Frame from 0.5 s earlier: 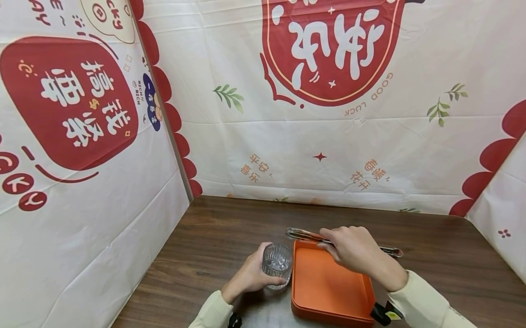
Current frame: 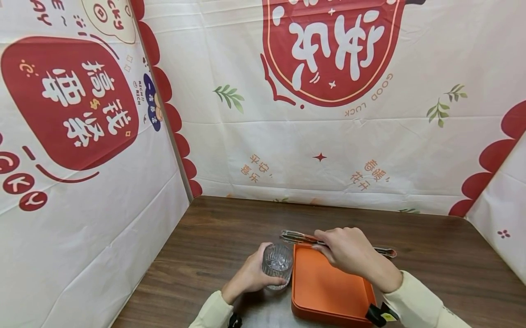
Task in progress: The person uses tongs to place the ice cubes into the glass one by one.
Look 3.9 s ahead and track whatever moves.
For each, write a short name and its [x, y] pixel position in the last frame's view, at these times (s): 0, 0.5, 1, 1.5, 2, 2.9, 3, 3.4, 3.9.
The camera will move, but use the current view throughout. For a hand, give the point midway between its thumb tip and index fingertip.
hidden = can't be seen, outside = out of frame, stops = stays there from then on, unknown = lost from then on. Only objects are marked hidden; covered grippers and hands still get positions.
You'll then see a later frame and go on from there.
metal tongs: [331, 243] [328, 244] [328, 248] [341, 246] [358, 242] [392, 243] [394, 244] [401, 250] [407, 257]
right hand: [327, 248] [325, 250] [324, 253] [332, 247] [355, 245] [390, 240] [393, 240] [402, 245] [406, 251]

